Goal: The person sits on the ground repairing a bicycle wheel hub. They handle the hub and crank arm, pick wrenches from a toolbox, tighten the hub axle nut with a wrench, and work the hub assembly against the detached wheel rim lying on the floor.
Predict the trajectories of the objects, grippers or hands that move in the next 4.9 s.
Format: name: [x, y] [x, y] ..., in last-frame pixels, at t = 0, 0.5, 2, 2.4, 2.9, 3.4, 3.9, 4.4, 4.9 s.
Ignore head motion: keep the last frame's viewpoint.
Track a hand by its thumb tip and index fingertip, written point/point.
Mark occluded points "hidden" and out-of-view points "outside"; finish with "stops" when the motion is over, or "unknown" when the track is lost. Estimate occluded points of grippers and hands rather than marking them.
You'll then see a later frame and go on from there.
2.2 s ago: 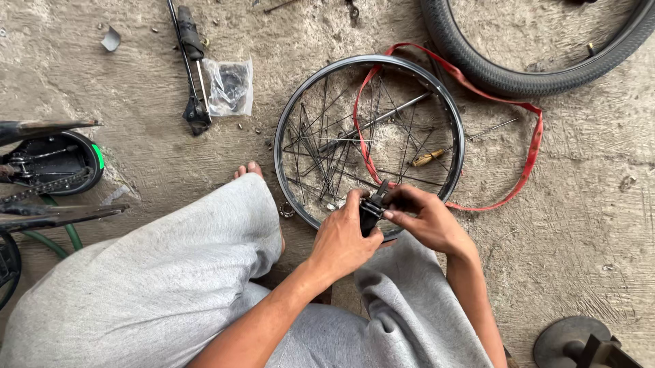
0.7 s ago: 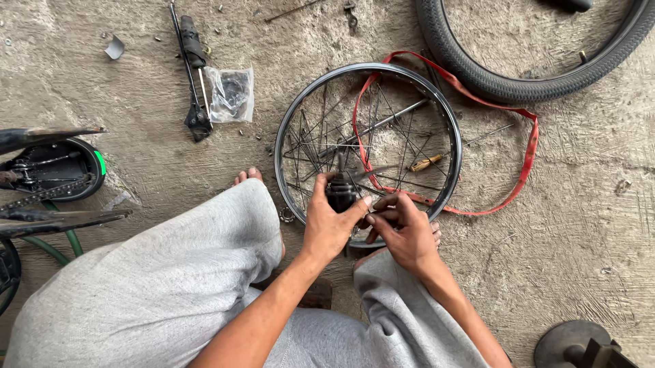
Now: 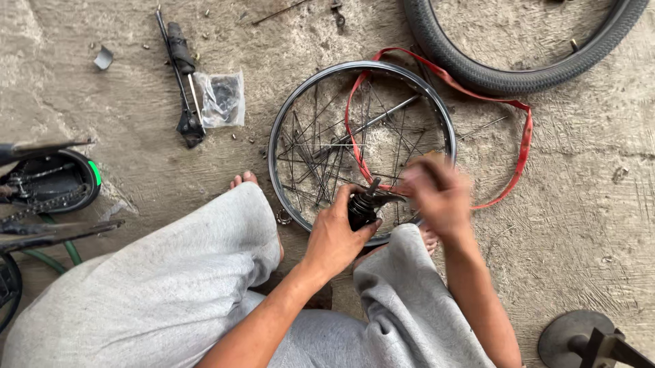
black wheel hub with brake arm: [361, 209] [358, 202] [337, 195] [338, 200] [411, 178] outside outside outside outside
left hand: [380, 221]/[361, 189] [373, 213]/[354, 187] [355, 191]/[343, 181] [355, 198]/[344, 179] [422, 193]/[443, 149] outside outside outside outside
right hand: [410, 170]/[406, 167] [385, 184]/[384, 170] [459, 205]/[460, 189] [519, 318]/[523, 307] outside outside outside outside outside

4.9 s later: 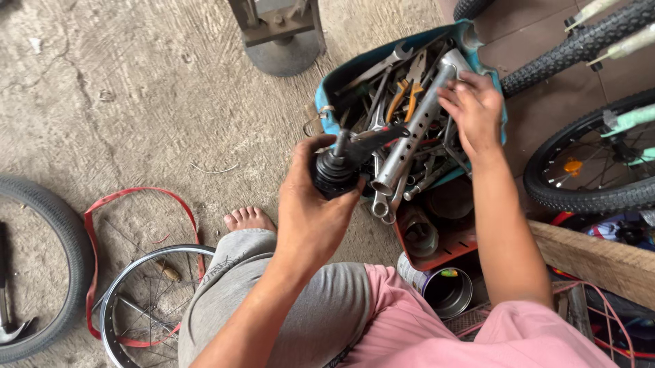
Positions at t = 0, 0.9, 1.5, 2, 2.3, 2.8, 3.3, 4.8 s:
black wheel hub with brake arm: [336, 172] [368, 162] [364, 169] [354, 171] [346, 169] [328, 165] [325, 163] [215, 343]
silver combination wrench: hidden [475, 112] [411, 244] [379, 260] [376, 255] [362, 232] [360, 238] [200, 267]
left hand: [362, 180]/[334, 139] [382, 180]/[362, 118] [363, 174]/[356, 115] [351, 167]/[347, 123] [343, 171]/[339, 126] [344, 153]/[321, 124] [351, 157]/[319, 122] [219, 328]/[201, 337]
right hand: [458, 85]/[459, 72] [518, 80]/[473, 98] [407, 179]/[399, 220] [381, 182]/[352, 216] [370, 222]/[328, 215] [369, 236]/[338, 261] [369, 235]/[354, 271] [199, 284]/[214, 263]

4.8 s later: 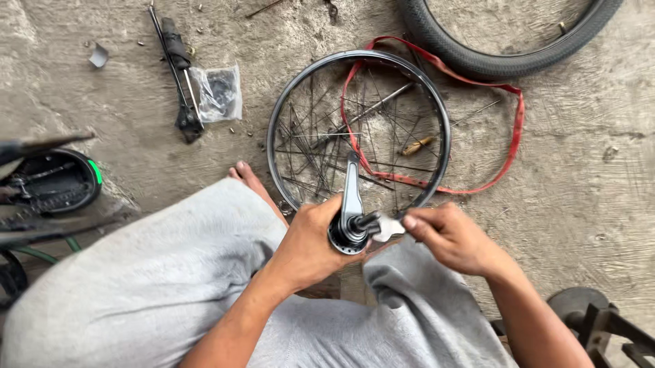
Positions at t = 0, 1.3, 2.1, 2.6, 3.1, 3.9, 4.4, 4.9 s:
black wheel hub with brake arm: [349, 231] [357, 239] [332, 197] [299, 163] [362, 212] [339, 184] [323, 165] [330, 159]
silver combination wrench: [425, 225] [413, 224] [374, 228] [354, 217] [359, 170] [376, 168] [383, 166] [387, 174]
left hand: [370, 249]/[360, 215] [374, 265]/[362, 217] [338, 192]/[327, 172] [317, 165]/[294, 142] [363, 212]/[353, 202] [378, 203]/[375, 179] [350, 178]/[336, 163] [347, 175]/[325, 151]
right hand: [407, 217]/[419, 234] [395, 234]/[406, 236] [360, 219]/[353, 226] [363, 292]/[359, 232] [311, 112]/[320, 93] [301, 196]/[301, 174] [428, 176]/[424, 168] [425, 211]/[428, 188]

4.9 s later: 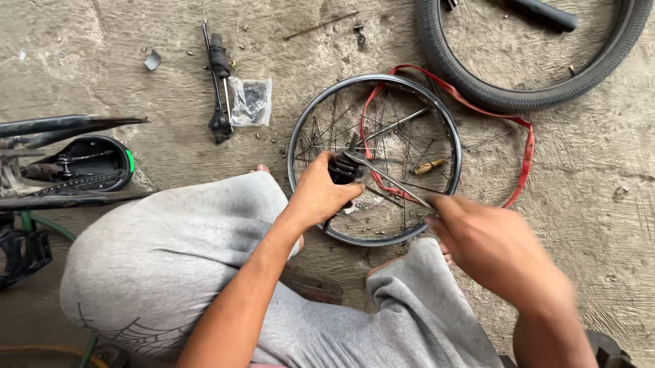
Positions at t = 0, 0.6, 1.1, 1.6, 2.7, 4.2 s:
black wheel hub with brake arm: [344, 170] [387, 192] [399, 202] [387, 199] [386, 198] [397, 199]
silver combination wrench: [397, 185] [421, 224] [430, 225] [416, 221] [417, 221] [434, 211]
left hand: [359, 186]/[340, 162] [387, 206]/[380, 184] [397, 216]/[388, 188] [385, 211]/[379, 193] [388, 210]/[380, 190] [400, 210]/[389, 191]
right hand: [431, 224]/[435, 202] [431, 249]/[435, 246] [439, 245]/[443, 238] [424, 237]/[429, 236] [420, 236]/[429, 238] [460, 231]/[515, 185]

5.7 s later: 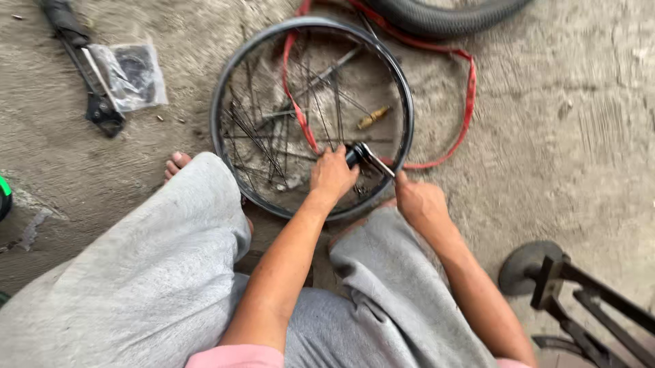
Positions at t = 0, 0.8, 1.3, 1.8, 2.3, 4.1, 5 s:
black wheel hub with brake arm: [352, 155] [358, 149] [358, 149] [358, 149] [359, 153] [365, 157] [370, 154]
silver combination wrench: [384, 167] [398, 166] [394, 162] [392, 160] [395, 158] [425, 153] [426, 132]
left hand: [356, 166]/[341, 149] [359, 163]/[346, 147] [362, 162]/[348, 145] [363, 162]/[349, 144] [367, 163]/[348, 144] [373, 166]/[354, 148] [377, 162]/[360, 146]
right hand: [400, 186]/[400, 178] [412, 182]/[414, 186] [404, 174]/[411, 176] [395, 173]/[407, 169] [409, 173]/[415, 172] unknown

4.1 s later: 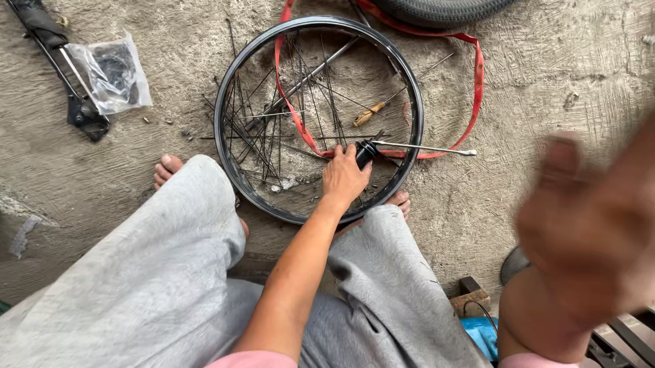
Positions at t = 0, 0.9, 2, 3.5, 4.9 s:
black wheel hub with brake arm: [363, 153] [368, 150] [355, 152] [361, 166] [372, 172]
silver combination wrench: [425, 148] [426, 126] [385, 169] [390, 181] [403, 201]
left hand: [372, 162]/[352, 144] [376, 159]/[357, 142] [358, 163]/[343, 148] [359, 183]/[353, 151] [373, 187]/[370, 159]

